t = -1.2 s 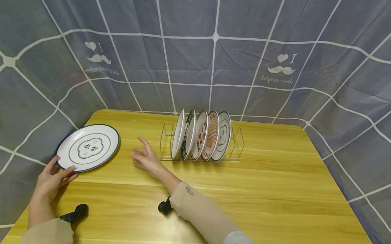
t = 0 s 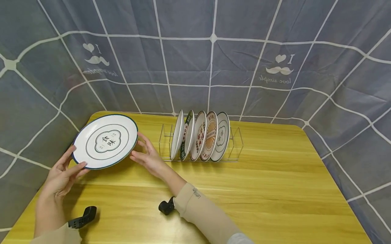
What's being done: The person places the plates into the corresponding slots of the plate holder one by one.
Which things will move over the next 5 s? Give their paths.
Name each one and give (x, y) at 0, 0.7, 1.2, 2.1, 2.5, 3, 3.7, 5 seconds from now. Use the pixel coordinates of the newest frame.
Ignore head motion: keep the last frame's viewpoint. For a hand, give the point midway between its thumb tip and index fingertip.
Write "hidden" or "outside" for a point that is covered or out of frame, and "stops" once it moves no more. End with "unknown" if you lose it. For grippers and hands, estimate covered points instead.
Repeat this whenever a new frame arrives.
large white plate with blue rim: (106, 142) (137, 122) (177, 113) (269, 110) (255, 122) (236, 128) (235, 135) (237, 114)
wire plate rack with plates: (200, 140) (200, 140) (200, 140) (200, 140) (200, 140) (200, 140) (200, 140) (211, 138)
left hand: (78, 154) (106, 137) (139, 130) (160, 142) (160, 140) (161, 140) (161, 140) (182, 157)
right hand: (132, 143) (156, 123) (200, 114) (289, 119) (268, 128) (238, 134) (234, 141) (239, 127)

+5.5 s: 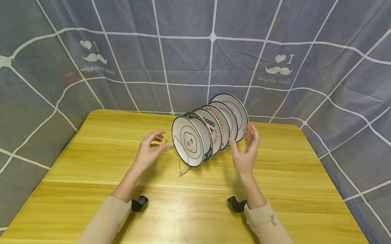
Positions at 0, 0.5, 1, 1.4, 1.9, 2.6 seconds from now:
large white plate with blue rim: (235, 113) (235, 113) (234, 113) (228, 106) (213, 96) (209, 93)
left hand: (166, 139) (171, 140) (174, 144) (181, 154) (196, 161) (203, 158)
right hand: (238, 133) (185, 158) (183, 157) (194, 164) (214, 165) (221, 157)

